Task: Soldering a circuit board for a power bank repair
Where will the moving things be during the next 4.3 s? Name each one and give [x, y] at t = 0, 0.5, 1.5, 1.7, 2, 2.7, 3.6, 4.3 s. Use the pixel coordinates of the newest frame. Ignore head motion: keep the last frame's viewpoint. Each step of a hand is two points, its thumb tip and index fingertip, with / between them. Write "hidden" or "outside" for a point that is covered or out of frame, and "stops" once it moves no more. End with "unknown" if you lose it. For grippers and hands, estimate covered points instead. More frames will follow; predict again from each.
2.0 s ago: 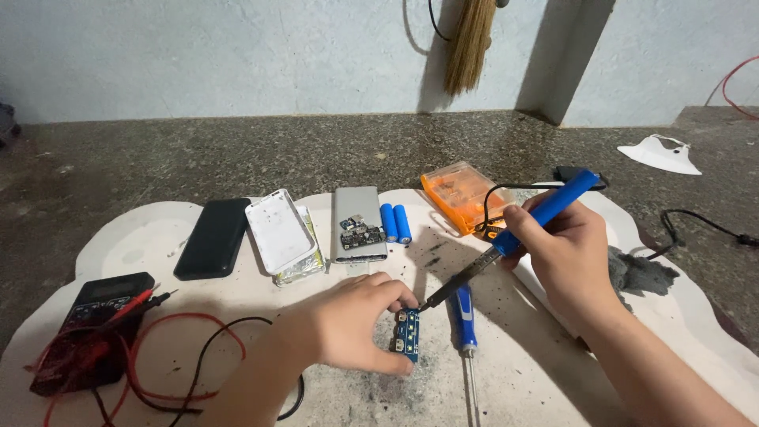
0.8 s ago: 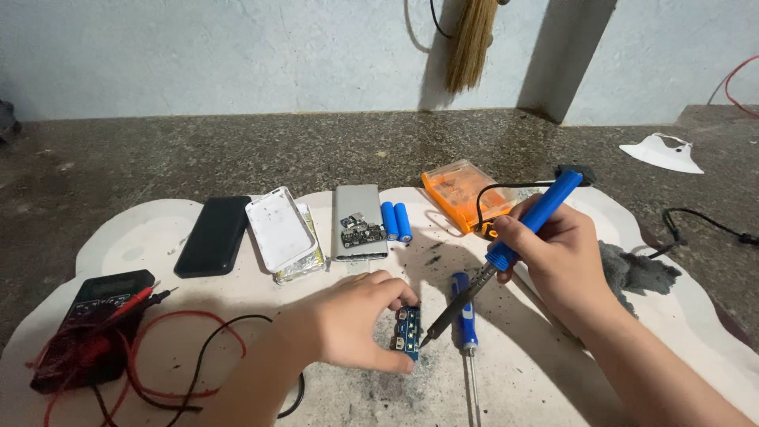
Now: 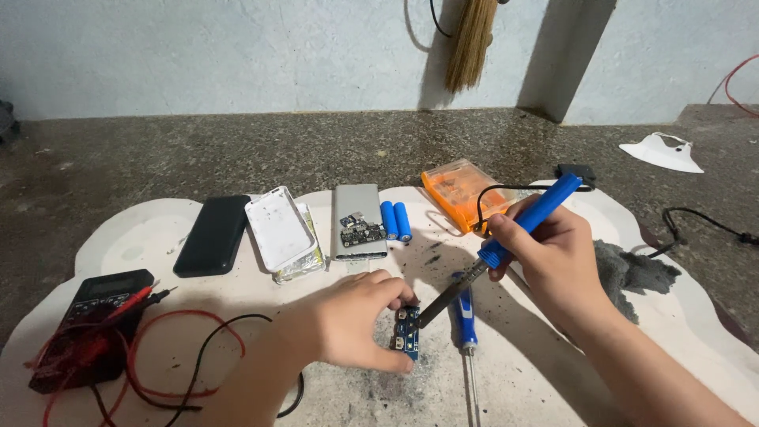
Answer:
blue soldering iron: [497, 250] [506, 251] [504, 247] [502, 247] [504, 246] [505, 245] [510, 237] [519, 284]
right hand: [491, 219]/[499, 233] [498, 220]/[509, 232] [500, 213]/[508, 228] [499, 214]/[508, 228] [502, 212]/[509, 228] [501, 210]/[510, 228] [508, 202]/[515, 220] [490, 249]/[507, 263]

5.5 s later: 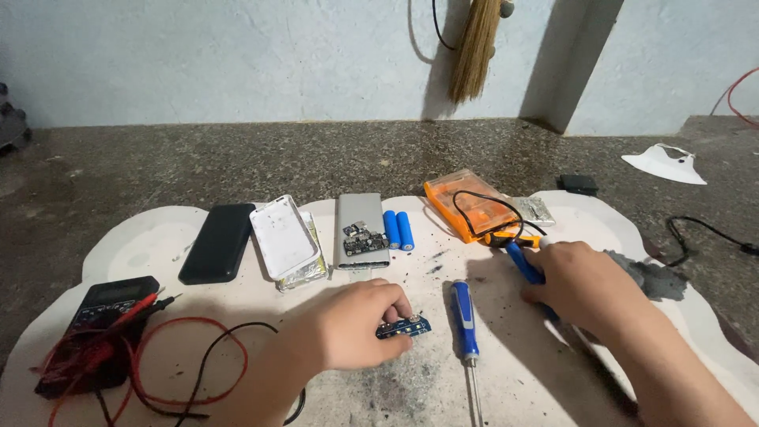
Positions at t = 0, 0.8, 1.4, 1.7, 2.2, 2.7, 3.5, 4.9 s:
blue soldering iron: [544, 301] [565, 302] stops
small blue circuit board: [404, 327] [410, 329] [407, 328] [409, 329] [410, 330] [412, 334] [417, 328] [423, 347]
blue-handled screwdriver: [470, 352] [470, 352] [470, 352] [470, 352] [469, 352] [490, 333] [487, 269] [487, 269]
left hand: [411, 342]/[405, 320] [413, 346]/[415, 319] [390, 349]/[388, 319] [390, 348]/[388, 325] [402, 349]/[393, 326] [400, 344]/[394, 325] [410, 346]/[403, 323] [398, 321]/[398, 330]
right hand: [527, 298]/[536, 271] [429, 348]/[424, 308] [431, 352]/[420, 326] [431, 351]/[421, 323] [451, 297]/[481, 304] [460, 277]/[479, 284] [436, 344]/[433, 325] [441, 354]/[442, 354]

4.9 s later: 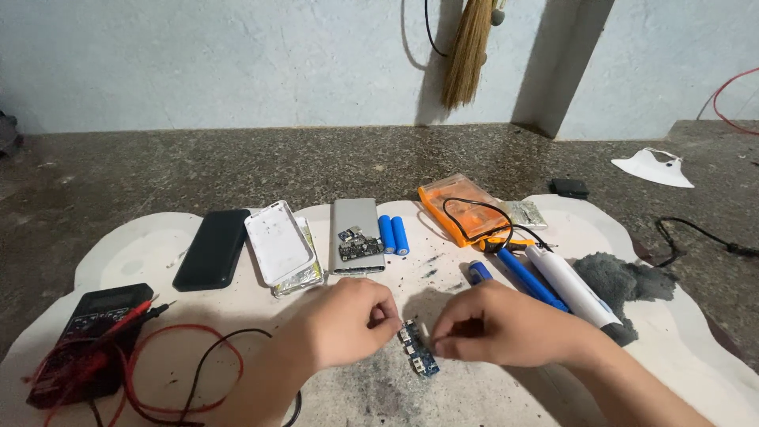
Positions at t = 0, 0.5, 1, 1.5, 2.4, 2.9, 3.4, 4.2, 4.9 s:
small blue circuit board: [417, 350] [425, 355] [431, 361] [433, 350] [457, 309] [457, 309] hidden hidden hidden
white plastic case shell: [279, 243] [279, 243] [279, 243] [277, 238] [404, 339] [409, 359] [405, 368] [409, 368] [418, 368]
white and black power bank: [573, 292] [573, 292] [573, 292] [573, 292] [587, 301] [559, 244] [447, 316] [439, 321] [429, 317]
left hand: [392, 325]/[393, 334] [389, 327]/[391, 333] [358, 295]/[355, 298] [270, 257]/[257, 292] [385, 302]/[365, 303] [392, 326]/[392, 309] [396, 347]/[380, 315] outside/[406, 281] outside/[411, 273]
right hand: [436, 357]/[437, 357] [443, 354]/[426, 346] [444, 369]/[433, 351] [446, 365]/[453, 341] [518, 254]/[558, 254] [534, 238]/[549, 233] [442, 327]/[456, 288] [439, 349]/[432, 300] [429, 332]/[439, 287]

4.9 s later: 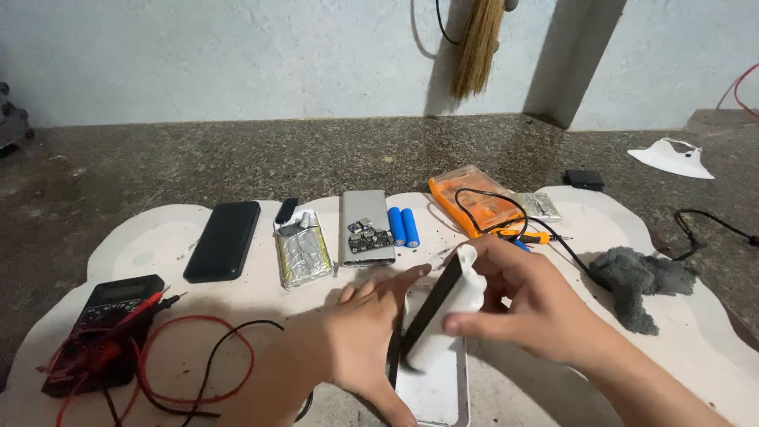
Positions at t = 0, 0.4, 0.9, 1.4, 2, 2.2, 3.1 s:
white and black power bank: [445, 310] [443, 310] [458, 335] [457, 334] [468, 327] [472, 307] [459, 302]
left hand: outside/[423, 265] outside/[421, 271] outside/[424, 277] outside/[423, 277] outside/[414, 293] outside/[400, 306] outside/[431, 275]
right hand: [443, 326]/[453, 279] [452, 336]/[440, 284] [468, 358]/[446, 293] [477, 366]/[446, 305] [471, 339]/[457, 299] [479, 328]/[450, 268] [465, 333]/[453, 287]

